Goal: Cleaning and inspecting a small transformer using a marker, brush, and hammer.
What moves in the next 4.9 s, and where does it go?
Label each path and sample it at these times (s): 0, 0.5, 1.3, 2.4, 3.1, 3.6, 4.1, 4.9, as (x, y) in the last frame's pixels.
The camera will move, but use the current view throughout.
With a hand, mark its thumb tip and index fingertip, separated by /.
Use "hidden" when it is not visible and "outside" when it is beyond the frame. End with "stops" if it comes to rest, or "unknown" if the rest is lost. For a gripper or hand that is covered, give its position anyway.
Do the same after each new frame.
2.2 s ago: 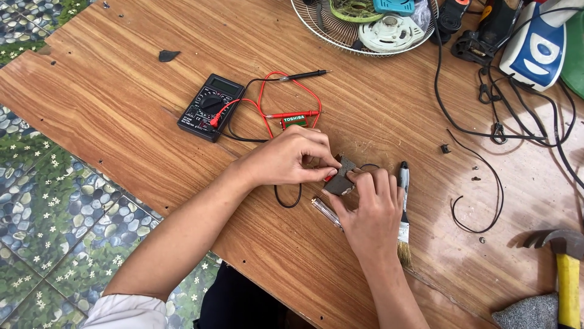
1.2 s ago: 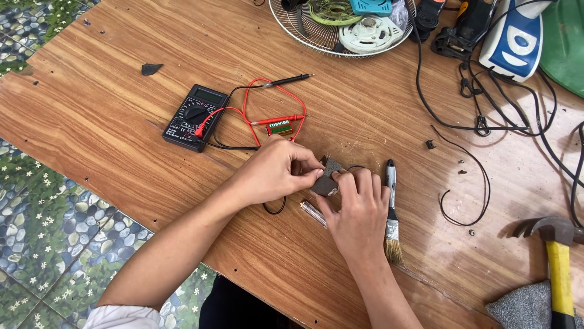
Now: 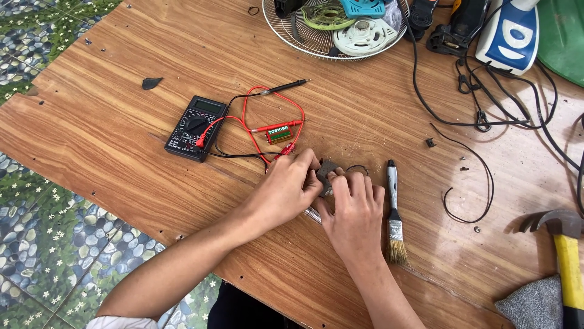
small transformer with red coil: (327, 177) (326, 178) (330, 179) (338, 183) (337, 185) (339, 187) (340, 186) (339, 191)
left hand: (313, 174)/(317, 171) (310, 173)/(316, 173) (313, 170)/(324, 168) (345, 199)/(319, 173) (338, 197)/(323, 176) (341, 200)/(325, 179) (341, 198)/(327, 181) (340, 203)/(337, 174)
right hand: (322, 197)/(331, 182) (318, 199)/(331, 182) (327, 197)/(343, 182) (341, 200)/(356, 192) (344, 201)/(352, 191) (348, 199)/(354, 191) (349, 200)/(355, 192) (331, 209)/(355, 188)

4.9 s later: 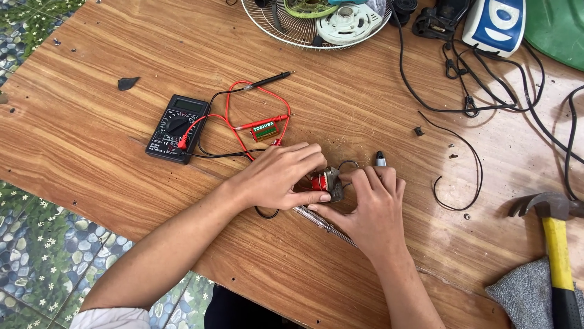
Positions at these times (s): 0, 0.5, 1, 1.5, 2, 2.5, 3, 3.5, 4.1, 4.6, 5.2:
left hand: (328, 198)/(324, 168) (318, 190)/(332, 169) (320, 189)/(334, 169) (324, 185)/(336, 162) (326, 187)/(334, 164) (324, 183)/(334, 165) (327, 195)/(312, 161) (322, 198)/(331, 152) (325, 194)/(329, 153) (322, 177)/(319, 177) (317, 177)/(318, 177)
right hand: (320, 203)/(343, 181) (319, 204)/(337, 175) (320, 204)/(338, 178) (321, 206)/(339, 179) (323, 208)/(341, 178) (321, 207)/(341, 179) (319, 200)/(347, 180) (318, 212)/(347, 172) (343, 183)/(345, 183) stops

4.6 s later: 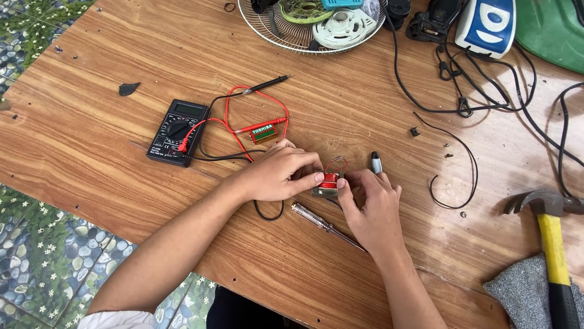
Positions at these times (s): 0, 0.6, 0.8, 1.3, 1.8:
left hand: (320, 177)/(317, 177) (315, 177)/(316, 177) (315, 178)/(318, 177) (314, 179)/(318, 177) (325, 208)/(313, 179)
right hand: (342, 182)/(342, 181) (342, 185)/(339, 185) (343, 185)/(341, 185) (343, 185)/(339, 186) (500, 229)/(504, 216)

